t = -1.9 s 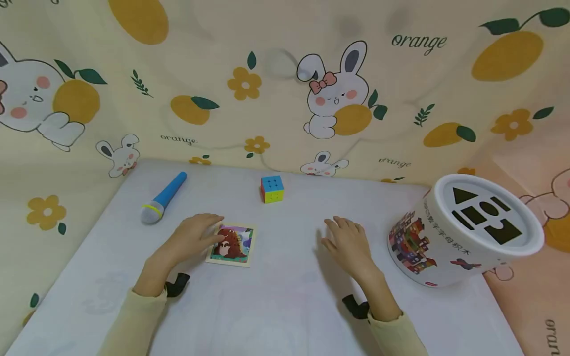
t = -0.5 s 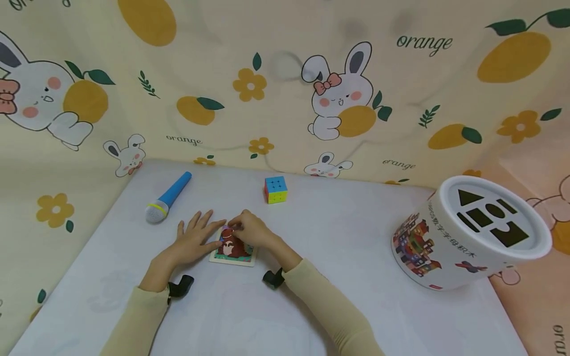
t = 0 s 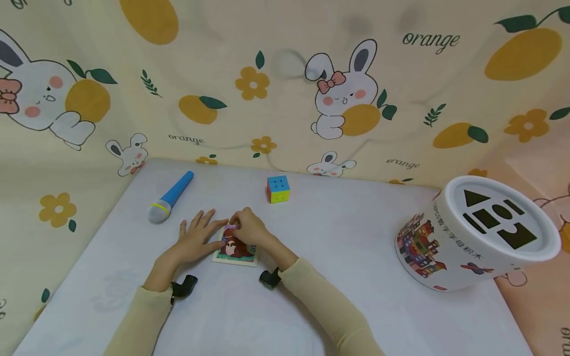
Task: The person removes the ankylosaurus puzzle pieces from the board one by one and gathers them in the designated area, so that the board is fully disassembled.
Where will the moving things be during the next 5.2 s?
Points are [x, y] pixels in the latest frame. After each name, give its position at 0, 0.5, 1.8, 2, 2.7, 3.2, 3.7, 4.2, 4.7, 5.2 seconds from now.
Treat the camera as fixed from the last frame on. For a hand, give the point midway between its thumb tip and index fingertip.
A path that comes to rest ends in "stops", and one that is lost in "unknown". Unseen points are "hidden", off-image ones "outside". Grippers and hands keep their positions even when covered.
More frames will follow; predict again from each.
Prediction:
purple and red corner puzzle piece: [230, 230] [231, 229] [274, 227] stops
right hand: [237, 229] [234, 227] [279, 222] [279, 222] [279, 224] [260, 224] [241, 230] [241, 232] [240, 233] [242, 228]

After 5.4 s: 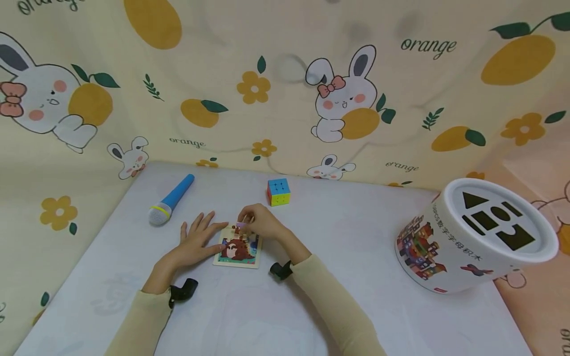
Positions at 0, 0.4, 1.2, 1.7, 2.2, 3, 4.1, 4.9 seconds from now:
purple and brown edge puzzle piece: [240, 226] [277, 218] [289, 231] [291, 231] stops
right hand: [246, 227] [283, 217] [297, 228] [298, 228] [300, 229] [300, 230] [255, 240] [254, 239]

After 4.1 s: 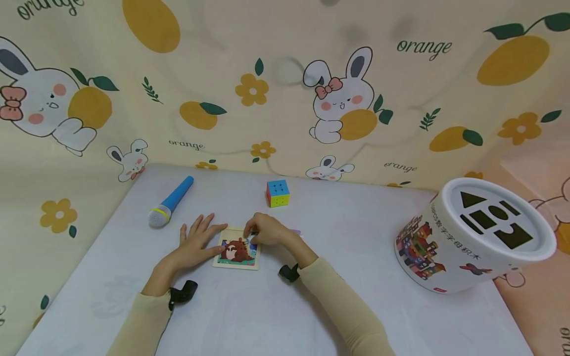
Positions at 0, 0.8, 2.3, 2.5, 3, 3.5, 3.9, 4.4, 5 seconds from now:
purple, white and green corner puzzle piece: [251, 238] [251, 238] [305, 234] [308, 236] [309, 237] stops
right hand: [254, 241] [253, 241] [310, 232] [312, 234] [313, 236] [306, 229] [271, 230] [238, 235] [232, 237]

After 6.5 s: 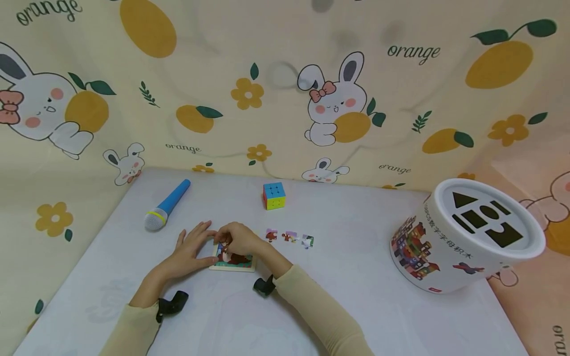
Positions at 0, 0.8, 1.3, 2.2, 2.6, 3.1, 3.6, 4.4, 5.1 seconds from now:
blue and cream dinosaur face puzzle piece: [223, 248] [222, 248] [222, 247] [223, 246] [225, 243] [255, 240] [265, 253] [269, 254] [270, 255]
right hand: [227, 247] [225, 245] [226, 244] [229, 242] [230, 239] [259, 234] [270, 247] [274, 251] [264, 246]

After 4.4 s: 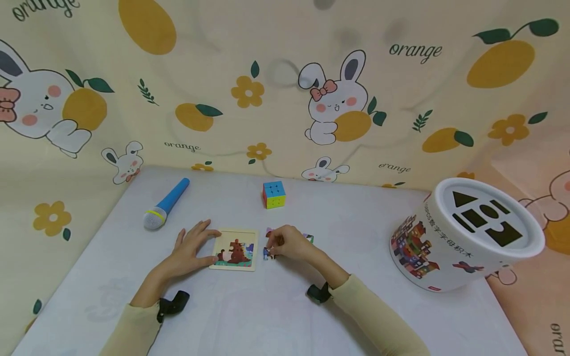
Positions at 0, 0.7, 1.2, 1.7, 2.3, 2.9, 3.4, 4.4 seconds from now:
red-brown dinosaur body puzzle piece: [236, 247] [236, 247] [236, 246] [236, 246] [236, 246] [237, 245] [244, 238] [286, 253]
right hand: [274, 250] [264, 246] [237, 246] [235, 247] [236, 251] [241, 244] [250, 233] [292, 246]

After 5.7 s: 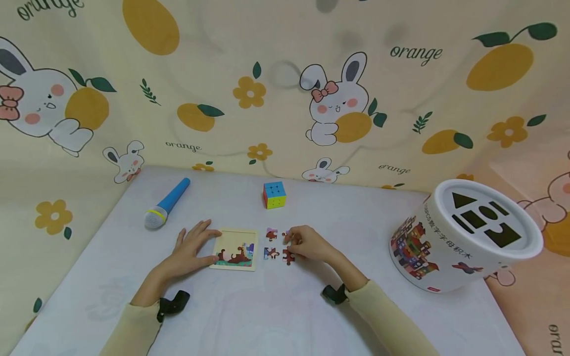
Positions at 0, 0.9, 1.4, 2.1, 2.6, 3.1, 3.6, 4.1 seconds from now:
blue and purple edge puzzle piece: [248, 248] [248, 248] [248, 247] [247, 247] [247, 245] [257, 238] [285, 242] [304, 255]
right hand: [291, 246] [249, 250] [249, 250] [247, 247] [248, 249] [258, 239] [289, 241] [305, 255]

